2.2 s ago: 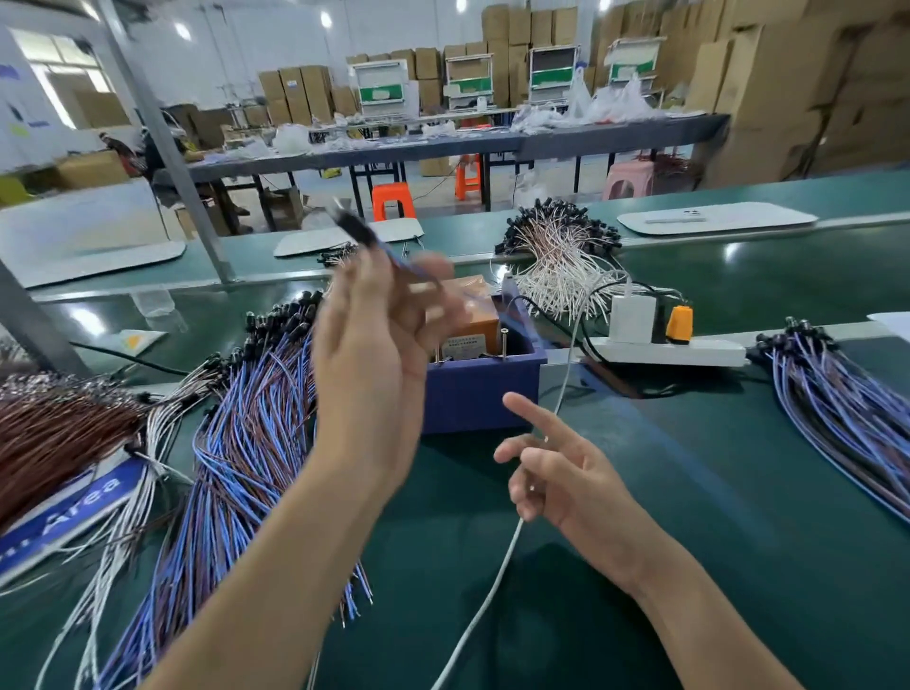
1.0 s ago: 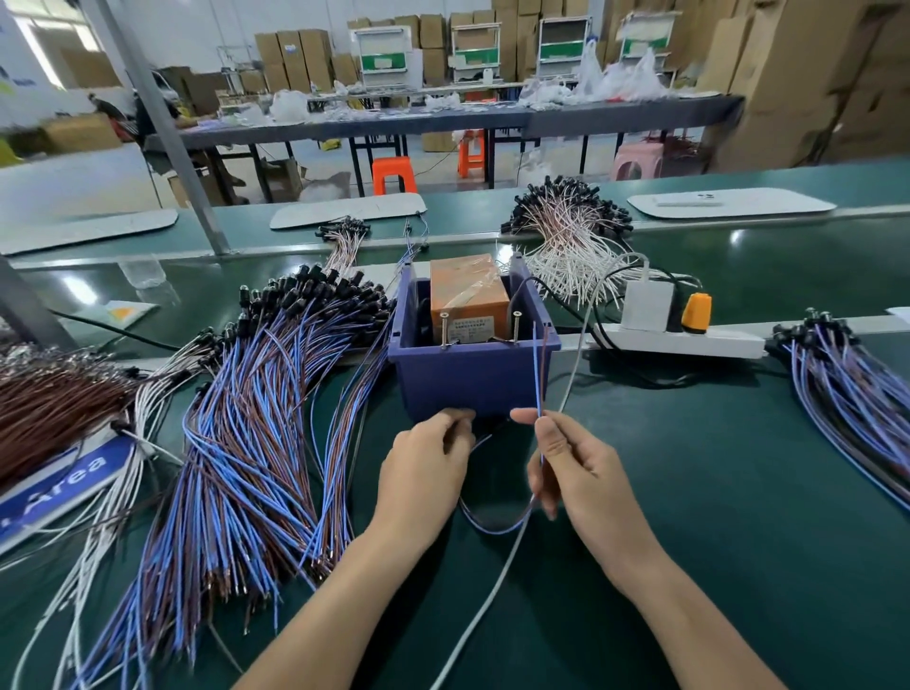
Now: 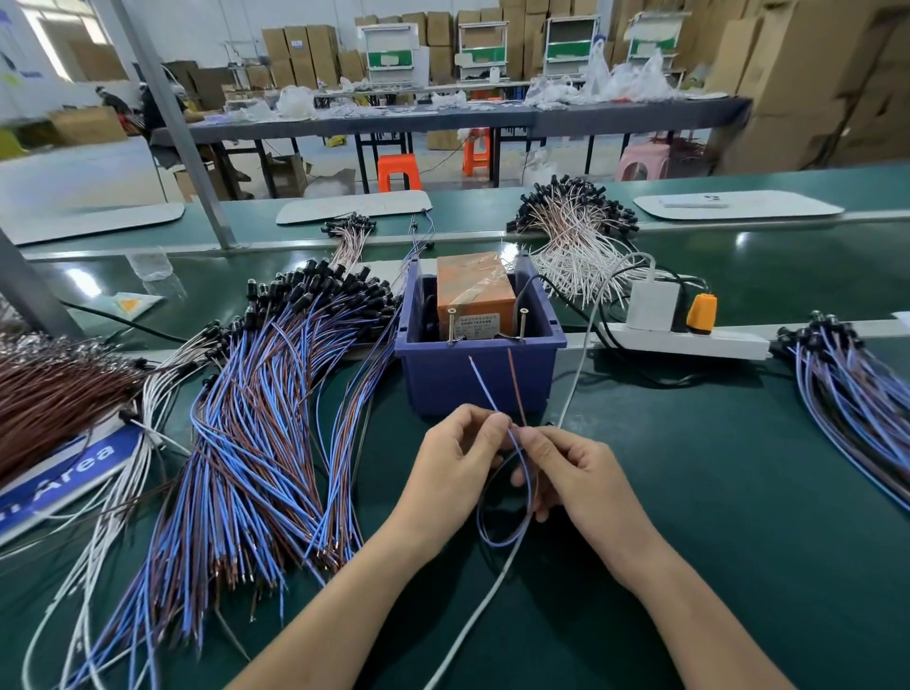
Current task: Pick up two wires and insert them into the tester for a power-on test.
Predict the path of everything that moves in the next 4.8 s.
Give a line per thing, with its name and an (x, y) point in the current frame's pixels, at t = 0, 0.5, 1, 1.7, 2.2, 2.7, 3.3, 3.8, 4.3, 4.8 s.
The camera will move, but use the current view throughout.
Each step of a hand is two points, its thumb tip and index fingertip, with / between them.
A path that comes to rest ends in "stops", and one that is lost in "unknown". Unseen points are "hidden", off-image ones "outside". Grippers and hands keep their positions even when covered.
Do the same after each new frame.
blue and brown wire pair with black bulb socket: (499, 543) (481, 513) (489, 510) (486, 507) (487, 509) (487, 509) (487, 509) (494, 523) (505, 530) (562, 486)
left hand: (500, 416)/(511, 430) (439, 389)/(447, 368) (431, 387)/(433, 359) (424, 391)/(424, 355) (427, 394)/(429, 359) (428, 392)/(430, 357) (429, 392)/(430, 359) (458, 390)/(465, 389) (489, 402)/(487, 408) (552, 489)/(548, 495)
right hand: (522, 428)/(497, 433) (543, 419)/(558, 369) (556, 412)/(564, 371) (548, 409)/(547, 367) (545, 412)/(544, 369) (546, 412)/(541, 371) (541, 414)/(538, 371) (543, 411)/(528, 395) (530, 435)/(499, 420) (664, 383)/(646, 369)

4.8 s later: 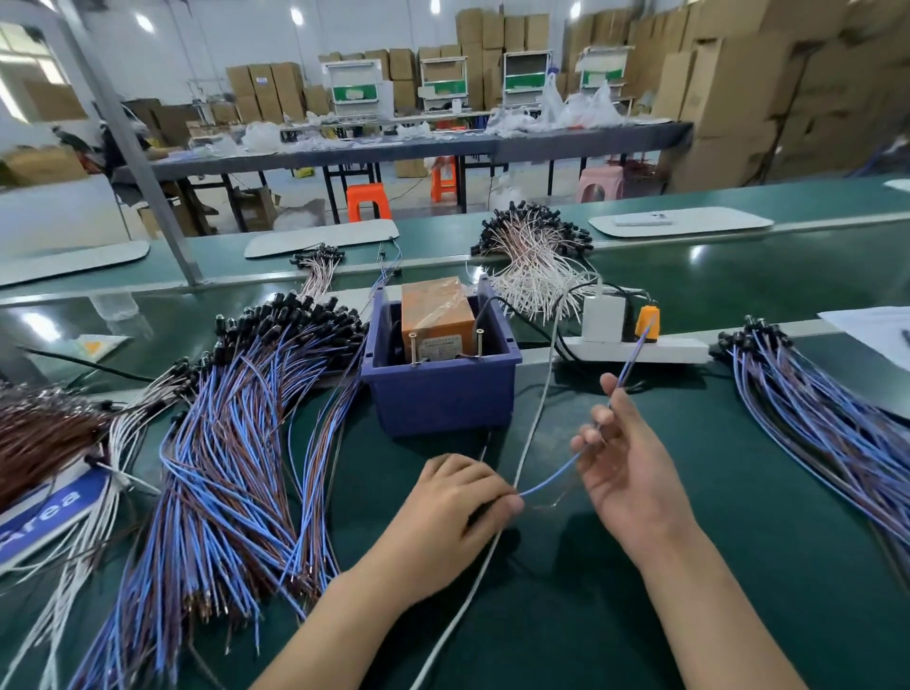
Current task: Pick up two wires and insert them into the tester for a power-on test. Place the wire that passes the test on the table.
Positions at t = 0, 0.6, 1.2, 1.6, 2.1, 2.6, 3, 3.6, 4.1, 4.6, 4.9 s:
blue and brown wire pair with black bulb socket: (526, 492) (678, 419) hidden hidden hidden hidden hidden hidden hidden hidden hidden
blue and brown wire pair with black bulb socket: hidden hidden hidden hidden hidden hidden hidden (292, 372) (266, 154) (504, 408) (477, 480)
left hand: (516, 495)/(515, 502) (555, 408)/(556, 398) (721, 372)/(726, 326) (534, 436)/(561, 423) (416, 427)/(438, 416) (310, 380)/(313, 385) (326, 365)/(325, 369) (308, 328)/(312, 340) (238, 150)/(266, 151) (427, 406)/(444, 406) (426, 457)/(446, 437)
right hand: (611, 389)/(595, 378) (817, 431)/(805, 438) (799, 484)/(788, 461) (550, 439)/(529, 440) (485, 437)/(460, 433) (481, 444)/(454, 441) (481, 444)/(455, 441) (481, 446)/(455, 443) (479, 431)/(456, 419) (539, 397)/(511, 385) (578, 384)/(544, 383)

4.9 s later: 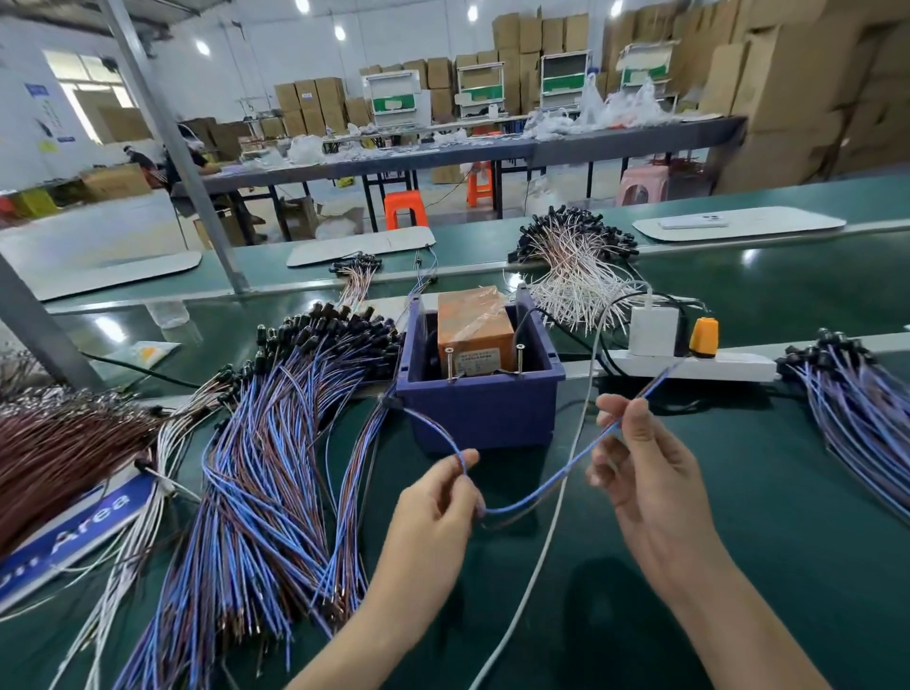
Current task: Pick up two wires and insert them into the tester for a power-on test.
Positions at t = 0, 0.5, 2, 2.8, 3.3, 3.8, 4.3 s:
blue and brown wire pair with black bulb socket: (515, 508) (502, 544) (496, 491) (493, 514) (490, 520) (489, 523) (489, 528)
left hand: (460, 479)/(482, 458) (481, 484)/(484, 470) (391, 396)/(402, 386) (419, 395)/(432, 393) (426, 396)/(437, 393) stops
right hand: (628, 408)/(589, 406) (549, 445)/(527, 432) (597, 415)/(585, 400) (562, 413)/(555, 400) (550, 417)/(543, 399) (544, 419)/(537, 402) (541, 425)/(533, 408)

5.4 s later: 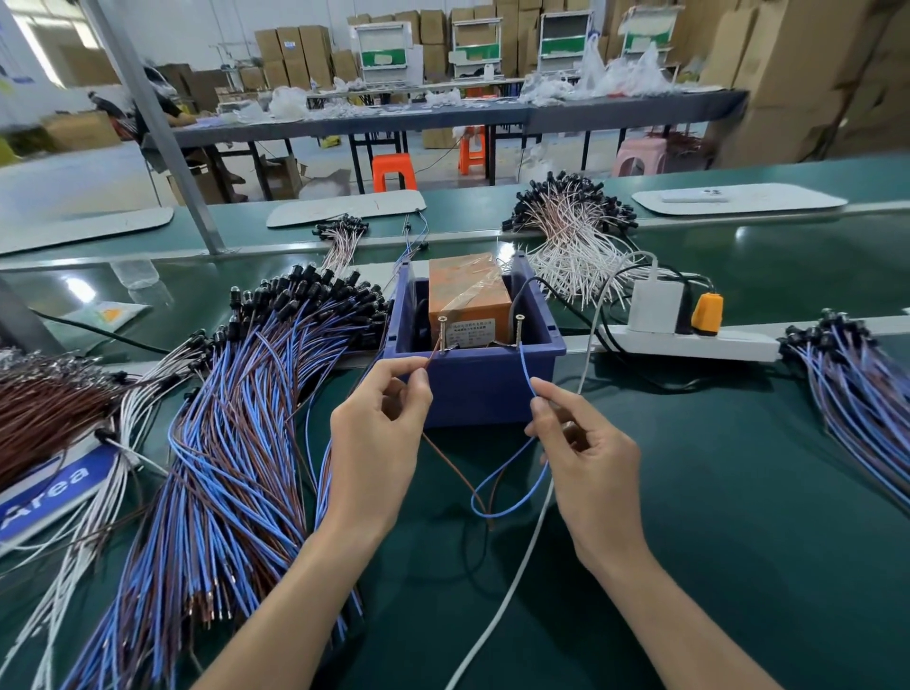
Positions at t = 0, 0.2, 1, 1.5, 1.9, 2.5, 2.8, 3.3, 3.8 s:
blue and brown wire pair with black bulb socket: (483, 514) (474, 513) (472, 505) (470, 507) (519, 513) (684, 487) (764, 467) outside outside
left hand: (419, 371)/(434, 368) (419, 373)/(432, 369) (421, 371)/(435, 370) (420, 370)/(434, 369) (509, 325)/(508, 337) (670, 467)/(686, 481) (716, 486)/(696, 480) (756, 340)/(817, 323) (864, 420)/(877, 372)
right hand: (537, 401)/(532, 377) (525, 400)/(523, 376) (526, 394)/(522, 374) (517, 394)/(517, 372) (540, 385)/(518, 371) (798, 323)/(779, 308) outside outside outside

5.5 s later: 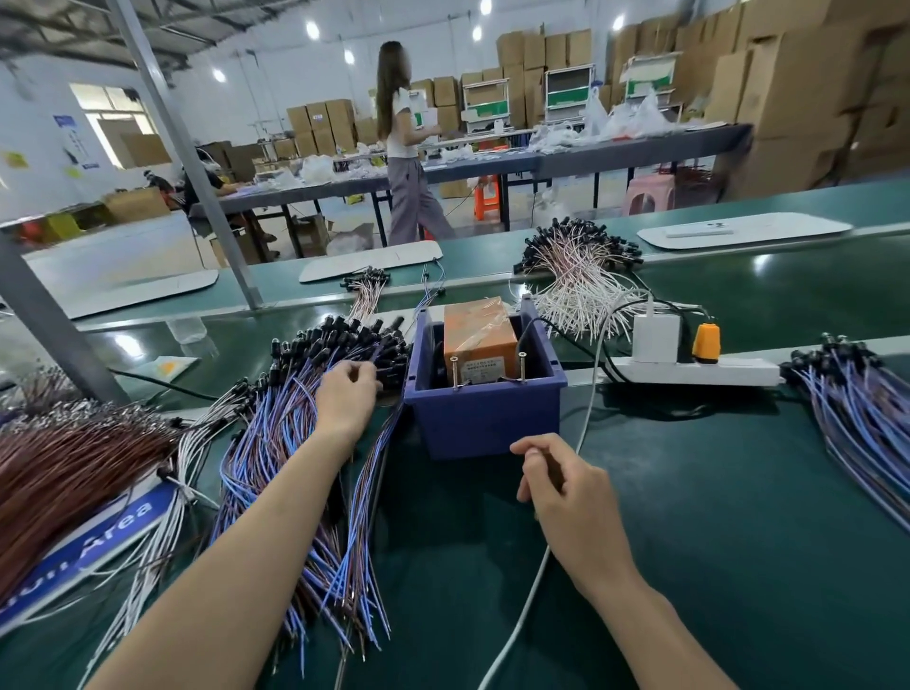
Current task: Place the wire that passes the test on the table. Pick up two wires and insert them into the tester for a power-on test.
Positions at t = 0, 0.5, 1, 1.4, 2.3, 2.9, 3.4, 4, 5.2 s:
blue and brown wire pair with black bulb socket: hidden (275, 211) (484, 285) (527, 429) (496, 568) (486, 563) (476, 524) (475, 526) (479, 533)
left hand: (368, 365)/(376, 376) (253, 119)/(274, 132) (443, 273)/(451, 292) (455, 404)/(469, 420) (503, 470)/(504, 448) (470, 436)/(485, 440) (417, 411)/(424, 407) (424, 404)/(433, 402) (431, 408)/(441, 409)
right hand: (529, 451)/(509, 456) (541, 449)/(519, 447) (546, 437)/(560, 390) (600, 418)/(569, 400) (519, 462)/(507, 456) (524, 461)/(514, 454) (574, 436)/(570, 425) (571, 433)/(559, 421) (571, 438)/(558, 429)

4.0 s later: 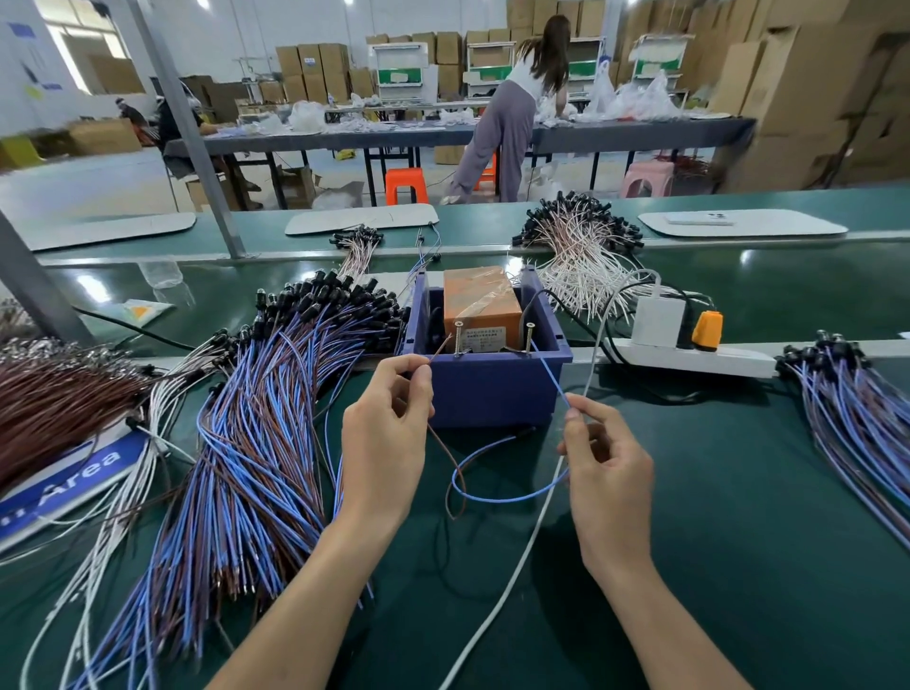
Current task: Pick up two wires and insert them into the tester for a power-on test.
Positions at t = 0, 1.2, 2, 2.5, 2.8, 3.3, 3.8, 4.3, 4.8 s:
blue and brown wire pair with black bulb socket: (469, 497) (472, 504) (470, 503) (477, 521) (541, 554) (623, 502) (642, 472) (823, 449) outside
left hand: (423, 369)/(433, 368) (430, 374)/(441, 376) (432, 372)/(442, 374) (486, 377)/(493, 385) (557, 361)/(561, 369) (615, 482)/(630, 460) (612, 473)/(608, 472) (698, 405)/(682, 410) (868, 339)/(876, 313)
right hand: (573, 410)/(563, 396) (573, 415)/(562, 405) (577, 413)/(564, 403) (576, 416)/(567, 404) (593, 387)/(581, 380) (688, 328)/(636, 371) (861, 364)/(816, 374) outside outside

